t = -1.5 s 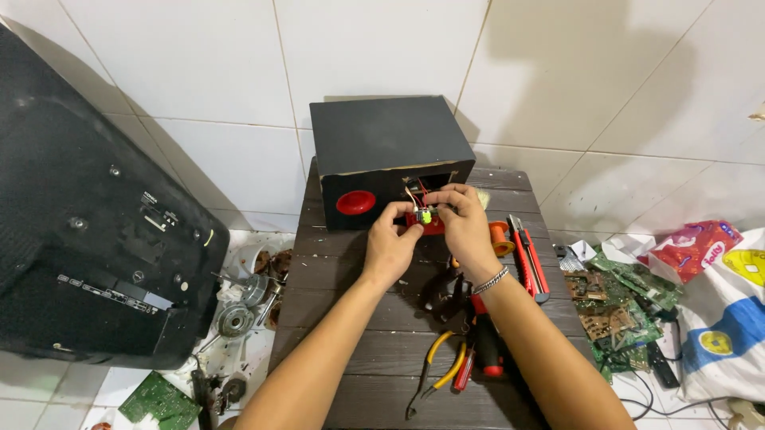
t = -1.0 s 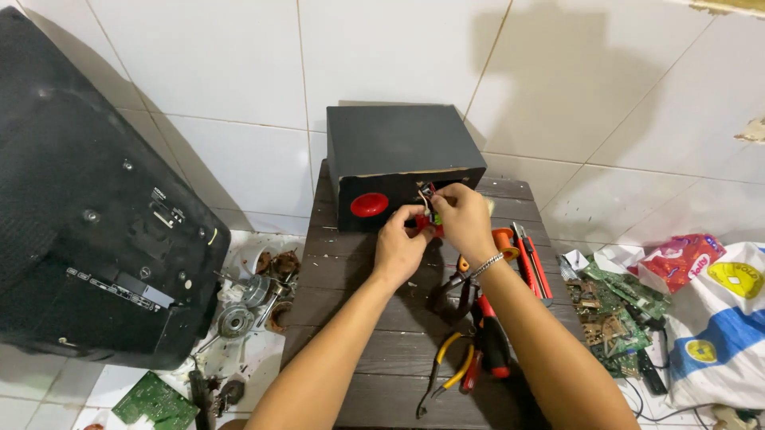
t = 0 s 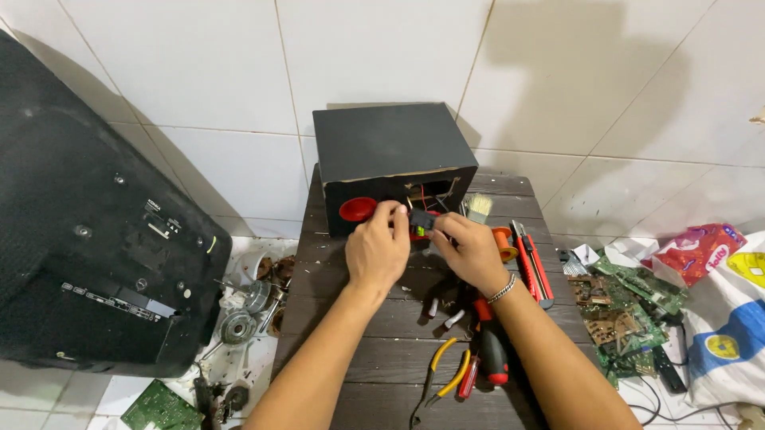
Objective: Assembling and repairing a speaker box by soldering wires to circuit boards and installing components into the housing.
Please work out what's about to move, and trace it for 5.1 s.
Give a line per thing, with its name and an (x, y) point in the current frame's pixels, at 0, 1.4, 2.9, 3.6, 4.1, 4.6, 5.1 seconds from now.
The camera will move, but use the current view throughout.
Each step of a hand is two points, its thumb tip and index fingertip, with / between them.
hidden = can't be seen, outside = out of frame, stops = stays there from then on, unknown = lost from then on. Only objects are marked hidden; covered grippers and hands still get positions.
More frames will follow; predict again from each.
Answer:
small green circuit board on red panel: (421, 233) (436, 201) (440, 198) (442, 199) (444, 193) (440, 208) (437, 205)
orange and black soldering iron: hidden hidden hidden (629, 366) (559, 347) (611, 336) (568, 223)
small black battery pack with red wires: (421, 219) (415, 240) hidden hidden hidden hidden hidden
left hand: (401, 213)/(401, 211) (422, 222)/(418, 222) (424, 214)/(433, 203) (419, 205)/(420, 205) (420, 203)/(422, 197) (415, 214)/(417, 209) (421, 211)/(419, 208)
right hand: (434, 231)/(431, 232) (449, 218)/(460, 202) (453, 210)/(462, 200) (607, 238)/(593, 207) (584, 369)/(565, 365) (635, 349)/(624, 336) (588, 223)/(577, 213)

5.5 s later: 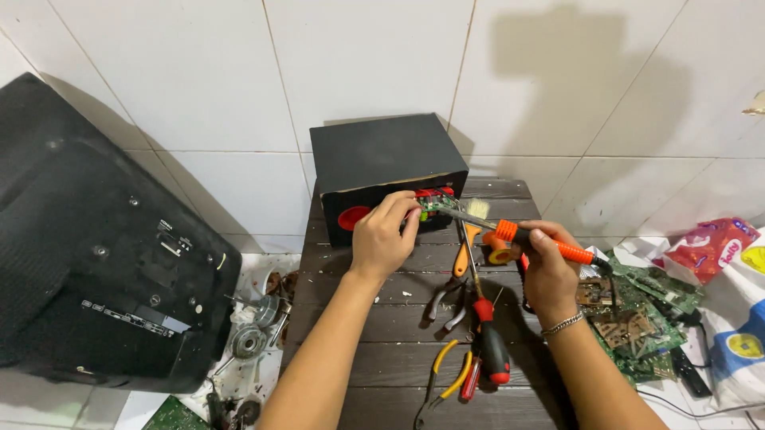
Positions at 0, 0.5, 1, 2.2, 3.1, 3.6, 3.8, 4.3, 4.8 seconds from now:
right hand: (537, 235)/(527, 226) (530, 236)/(520, 230) (525, 241)/(518, 234) (526, 239)/(516, 232) (527, 239)/(518, 232) (526, 241)/(516, 233) stops

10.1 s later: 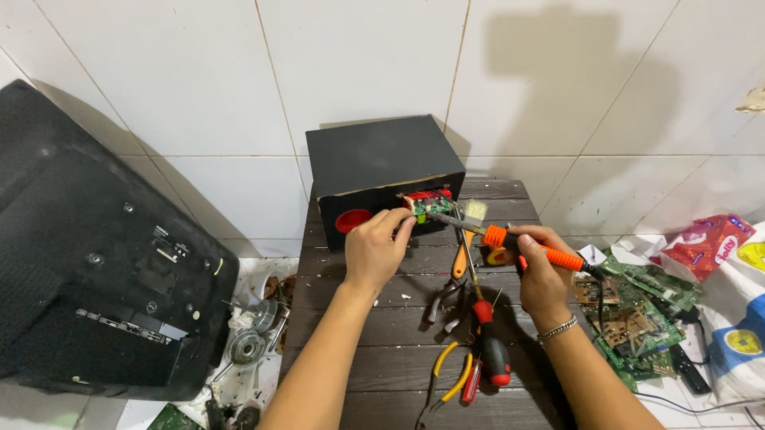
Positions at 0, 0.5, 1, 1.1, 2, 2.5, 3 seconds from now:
orange and black soldering iron: (510, 240) (535, 235) (607, 229) (597, 227) (576, 232) (579, 238) (679, 290)
small black battery pack with red wires: hidden hidden (398, 226) (379, 215) (300, 240) hidden hidden
left hand: (414, 219)/(412, 217) (414, 220)/(412, 218) (396, 205)/(406, 206) (368, 202)/(379, 190) (316, 248)/(290, 224) (313, 244)/(302, 225) (307, 241)/(300, 245)
right hand: (522, 238)/(514, 232) (554, 233)/(539, 225) (606, 215)/(607, 216) (590, 215)/(593, 213) (569, 222)/(572, 219) (577, 224)/(577, 223) (690, 282)/(685, 286)

